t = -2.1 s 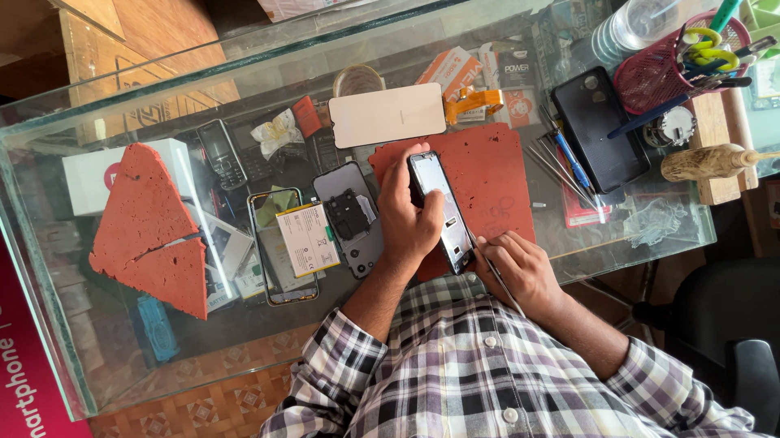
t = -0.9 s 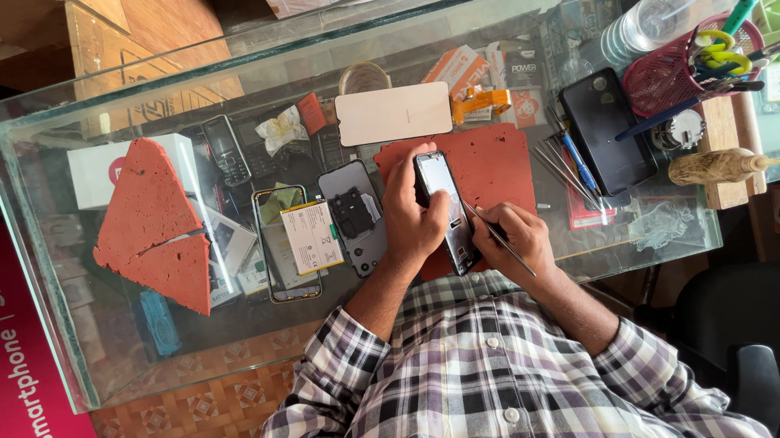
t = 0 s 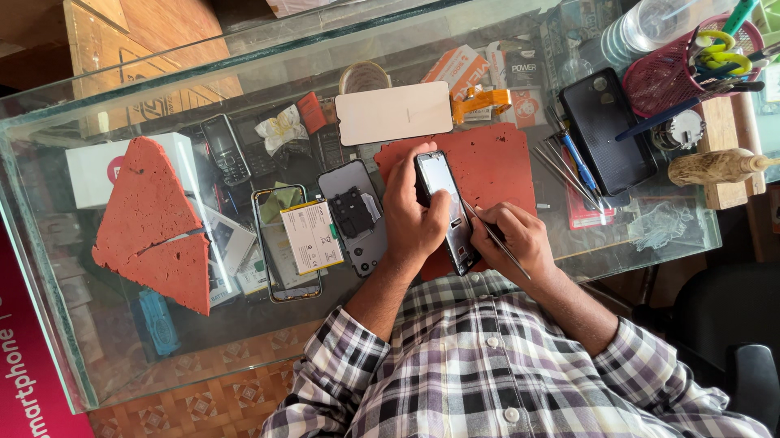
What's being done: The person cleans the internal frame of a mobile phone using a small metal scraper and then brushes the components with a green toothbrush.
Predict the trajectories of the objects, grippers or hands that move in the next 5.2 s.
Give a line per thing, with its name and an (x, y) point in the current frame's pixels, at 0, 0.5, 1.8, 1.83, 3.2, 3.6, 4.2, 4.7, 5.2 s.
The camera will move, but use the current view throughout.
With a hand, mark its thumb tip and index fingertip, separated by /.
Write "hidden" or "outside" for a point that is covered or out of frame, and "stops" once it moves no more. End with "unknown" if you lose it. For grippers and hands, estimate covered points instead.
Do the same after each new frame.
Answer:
metal tweezers used as a scraper: (498, 241) (495, 253) (521, 232) (520, 226) (499, 183) (491, 186) (500, 211) (507, 240) (511, 257)
right hand: (474, 223)/(482, 220) (473, 233)/(483, 231) (495, 222)/(494, 211) (492, 217)/(490, 203) (469, 168)/(472, 162) (467, 175)/(469, 168) (473, 200)/(476, 192) (482, 228)/(486, 220) (487, 244)/(487, 236)

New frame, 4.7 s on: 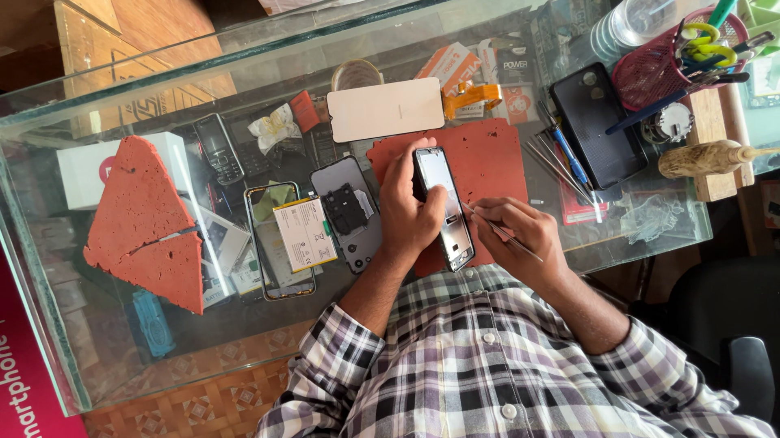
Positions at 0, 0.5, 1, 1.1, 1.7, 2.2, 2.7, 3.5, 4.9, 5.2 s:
metal tweezers used as a scraper: (502, 234) (506, 250) (510, 267) (512, 270) (517, 289) (505, 193) (497, 180) (491, 190) (505, 263) (510, 277)
right hand: (477, 222)/(481, 214) (482, 238)/(483, 230) (486, 254)/(486, 246) (488, 257)/(487, 250) (496, 277)/(494, 270) (482, 184)/(482, 168) (472, 171)/(475, 163) (468, 178)/(471, 169) (479, 250)/(488, 244) (484, 268)/(494, 262)

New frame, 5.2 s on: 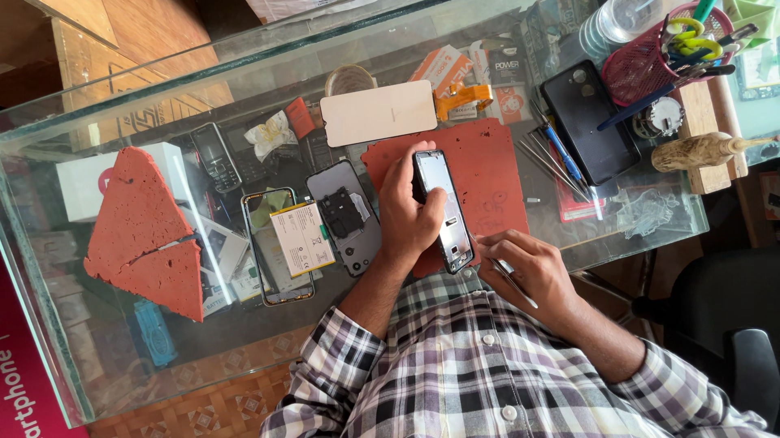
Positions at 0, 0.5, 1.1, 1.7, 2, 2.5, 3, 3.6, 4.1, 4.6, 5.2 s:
metal tweezers used as a scraper: (507, 275) (525, 260) (488, 188) (489, 185) (487, 189) (487, 190) (484, 211) (496, 254) (514, 295) (503, 200) (504, 219)
right hand: (481, 266)/(491, 260) (494, 245)/(498, 244) (466, 178)/(468, 167) (466, 176)/(467, 166) (463, 177)/(466, 168) (465, 179)/(466, 168) (463, 199)/(467, 190) (476, 242)/(483, 239) (493, 285)/(493, 277) (482, 226)/(487, 213) (481, 210)/(492, 209)

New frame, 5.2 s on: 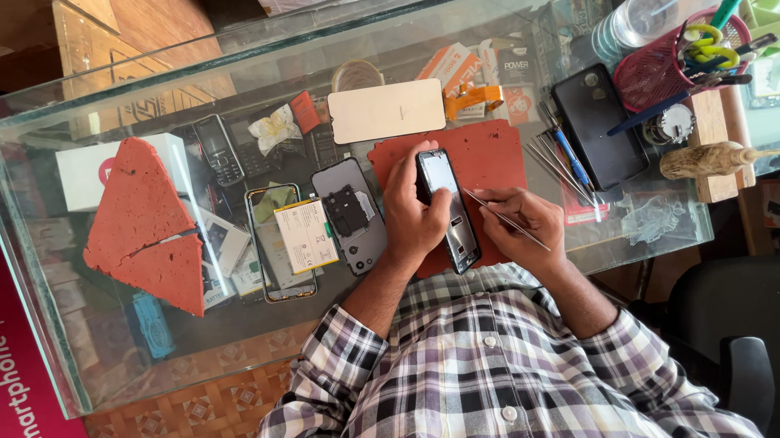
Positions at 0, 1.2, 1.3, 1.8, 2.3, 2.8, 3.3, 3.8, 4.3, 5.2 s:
metal tweezers used as a scraper: (508, 220) (500, 225) (502, 226) (513, 255) (524, 276) (501, 176) (491, 162) (492, 161) (493, 169) (514, 241)
right hand: (485, 211)/(496, 210) (480, 216)/(486, 211) (479, 220)/(486, 213) (494, 248)/(499, 241) (500, 266)/(506, 261) (479, 194)/(484, 183) (469, 162)/(474, 155) (467, 160)/(473, 152) (468, 167)/(476, 162) (490, 235)/(494, 227)

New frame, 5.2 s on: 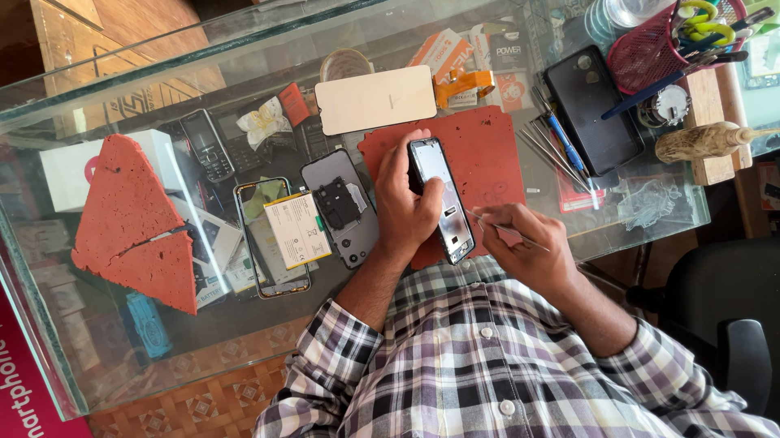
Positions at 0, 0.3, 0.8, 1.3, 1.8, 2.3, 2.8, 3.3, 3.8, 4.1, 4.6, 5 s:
metal tweezers used as a scraper: (511, 232) (516, 253) (497, 172) (497, 197) (497, 185) (510, 235) (483, 142) (487, 142) (504, 196) (514, 226) (523, 238) (507, 187)
right hand: (487, 227)/(491, 219) (495, 247)/(498, 241) (482, 189)/(483, 174) (484, 197)/(484, 193) (479, 186)/(477, 183) (499, 226)/(488, 223) (471, 146)/(468, 140) (471, 146)/(468, 138) (488, 197)/(485, 189) (500, 227)/(494, 222) (506, 243)/(503, 237) (485, 191)/(487, 184)

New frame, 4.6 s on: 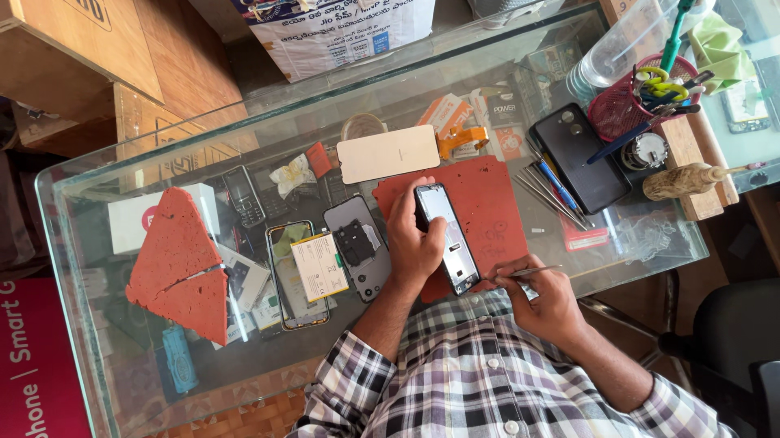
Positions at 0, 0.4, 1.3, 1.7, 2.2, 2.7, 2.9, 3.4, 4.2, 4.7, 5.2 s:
metal tweezers used as a scraper: (522, 273) (502, 225) (478, 186) (489, 224) (515, 272) (524, 297) (514, 288) (501, 190) (507, 196) (507, 196) hidden
green toothbrush: (673, 44) (673, 44) (673, 44) (673, 44) (673, 44) (673, 44) (673, 44) (673, 44) (673, 44) (714, 23) (489, 181)
left hand: (433, 217)/(426, 179) (433, 217)/(425, 180) (431, 219)/(423, 180) (430, 218)/(424, 181) (432, 220)/(425, 182) (434, 221)/(427, 183) (433, 220)/(426, 182) (429, 214)/(412, 177) (433, 210)/(422, 182) (436, 206)/(420, 195) (435, 205)/(430, 200)
right hand: (506, 277)/(502, 272) (483, 229)/(483, 222) (463, 189)/(462, 184) (476, 225)/(475, 218) (499, 271)/(496, 266) (507, 288)/(503, 282) (507, 289)/(507, 281) (509, 213)/(512, 195) (679, 121)/(711, 101) (700, 52)/(702, 48) (516, 200)/(494, 158)

